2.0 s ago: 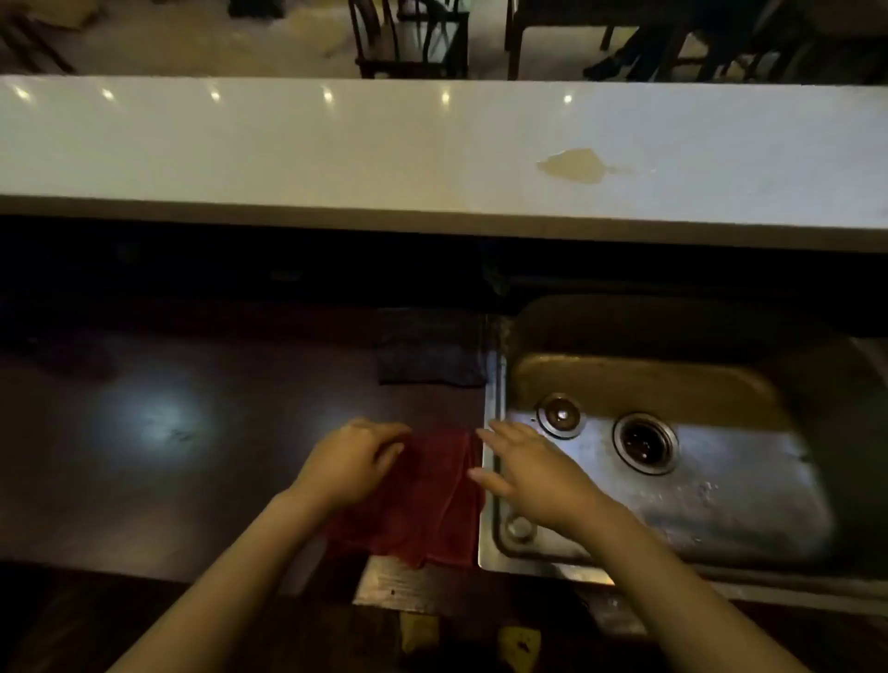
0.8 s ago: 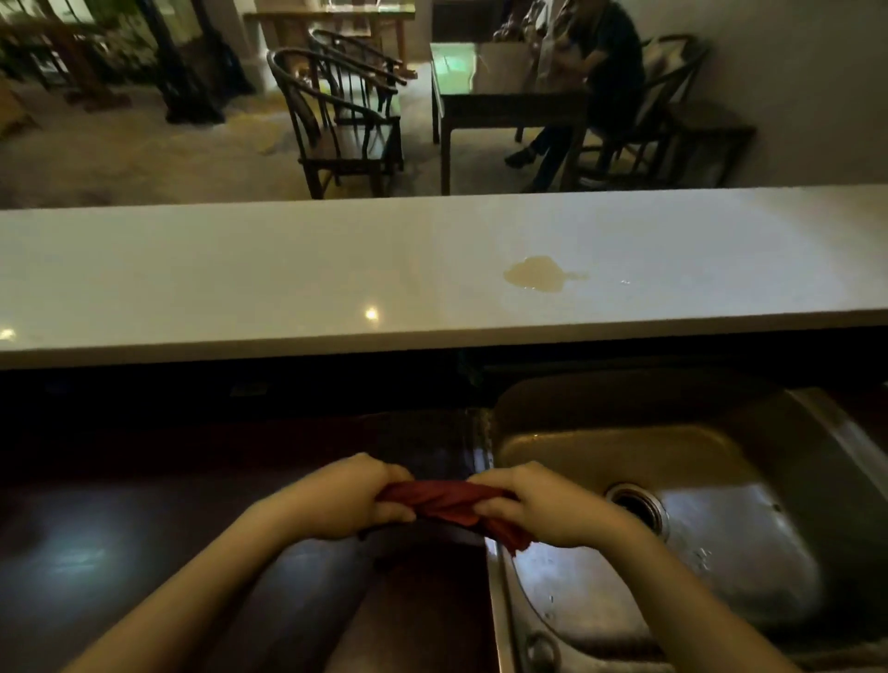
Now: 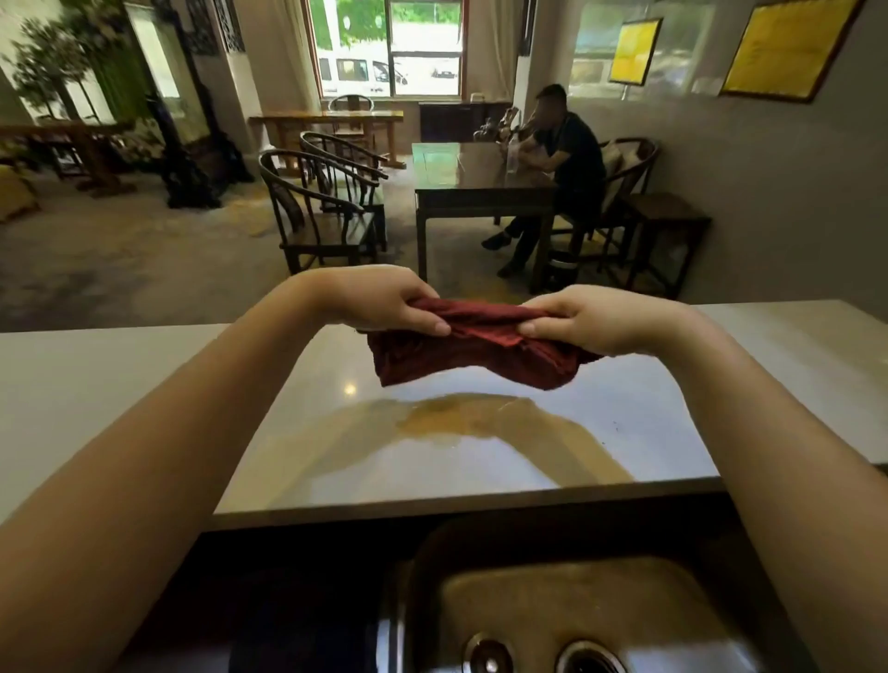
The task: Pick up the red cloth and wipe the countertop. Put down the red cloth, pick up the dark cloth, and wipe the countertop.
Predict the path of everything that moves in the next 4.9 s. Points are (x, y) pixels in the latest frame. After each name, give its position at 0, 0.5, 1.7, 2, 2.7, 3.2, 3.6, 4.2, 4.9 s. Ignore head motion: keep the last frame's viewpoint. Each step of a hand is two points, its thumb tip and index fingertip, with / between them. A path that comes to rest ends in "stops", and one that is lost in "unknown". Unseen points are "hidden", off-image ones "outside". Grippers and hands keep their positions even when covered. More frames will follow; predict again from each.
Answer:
red cloth: (479, 343) (487, 418) (460, 390) (501, 380) (531, 435) (497, 447) (437, 461) (374, 542) outside
left hand: (455, 323)/(448, 334) (479, 459)/(479, 405) (362, 403)/(363, 372) (364, 403)/(364, 371) (372, 408)/(365, 373) (380, 412)/(368, 372) (377, 404)/(367, 367) (351, 546)/(390, 488) outside
right hand: (515, 324)/(496, 327) (519, 460)/(501, 405) (387, 401)/(390, 360) (434, 381)/(440, 346) (453, 428)/(462, 383) (419, 447)/(435, 393) (434, 473)/(472, 400) (408, 561)/(393, 499) outside

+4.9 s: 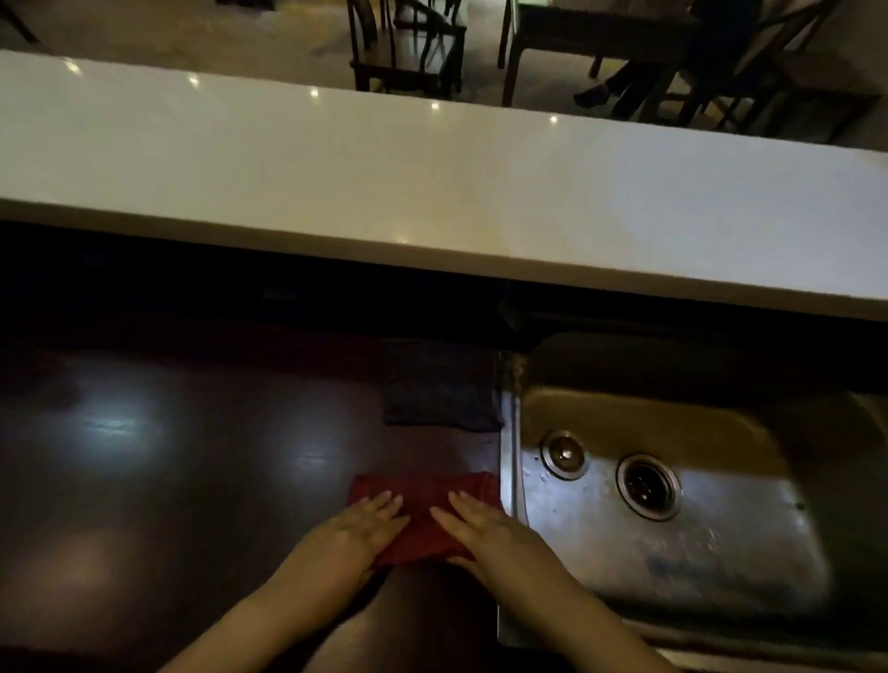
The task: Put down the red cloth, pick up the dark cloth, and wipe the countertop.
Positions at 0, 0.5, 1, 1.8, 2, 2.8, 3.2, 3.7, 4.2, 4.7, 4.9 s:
dark navy cloth: (443, 384) (443, 384) (438, 383) (583, 305) (657, 254) (669, 238) (664, 229) (597, 187) (722, 196) (627, 226) (589, 185)
left hand: (367, 633)/(403, 557) (411, 595)/(405, 517) (434, 418)/(427, 355) (539, 254)/(585, 232) (619, 165)/(646, 168) (638, 206)/(640, 173) (559, 174)/(546, 131) (499, 181)/(481, 143) (501, 182)/(483, 149) (497, 181)/(479, 147) (495, 177)/(477, 144)
right hand: (443, 562)/(425, 507) (426, 570)/(430, 494) (442, 409)/(446, 359) (616, 256)/(596, 250) (687, 215)/(688, 191) (636, 223)/(649, 181) (616, 224)/(629, 174) (532, 184)/(529, 148) (659, 179)/(662, 153) (557, 217)/(560, 178) (527, 172)/(530, 141)

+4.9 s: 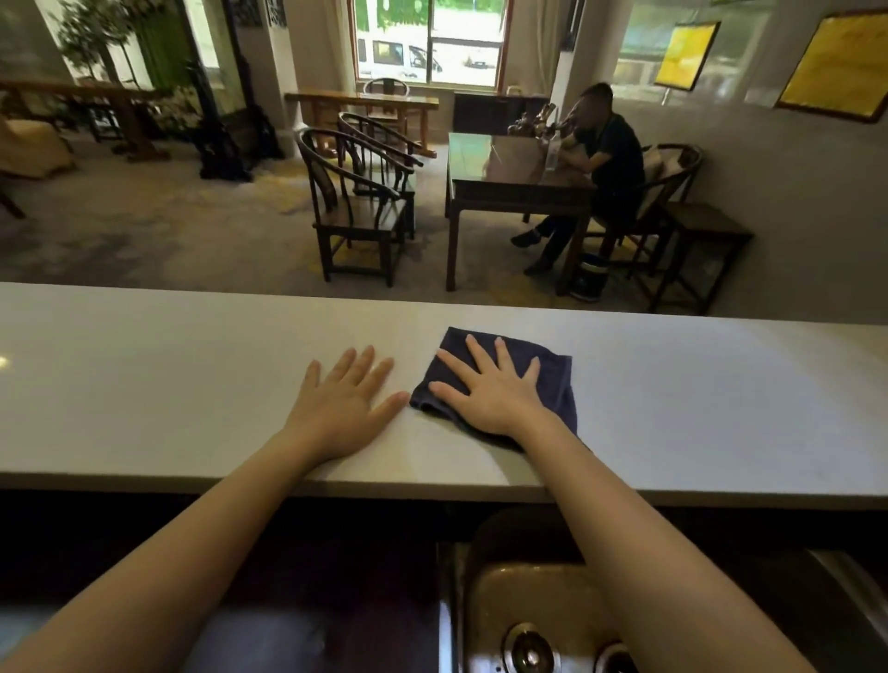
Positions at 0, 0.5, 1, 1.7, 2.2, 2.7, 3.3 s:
dark navy cloth: (497, 387) (452, 395) (386, 390) (356, 441) (380, 469) outside (355, 664)
left hand: (404, 391)/(391, 352) (319, 396)/(313, 353) (285, 389)/(290, 356) (318, 414)/(323, 363) (356, 504)/(368, 433) (337, 649)/(352, 580) outside/(349, 624)
right hand: (435, 382)/(440, 346) (385, 398)/(389, 359) (316, 395)/(321, 358) (288, 470)/(308, 392) (381, 503)/(363, 440) (357, 659)/(340, 627) outside/(358, 627)

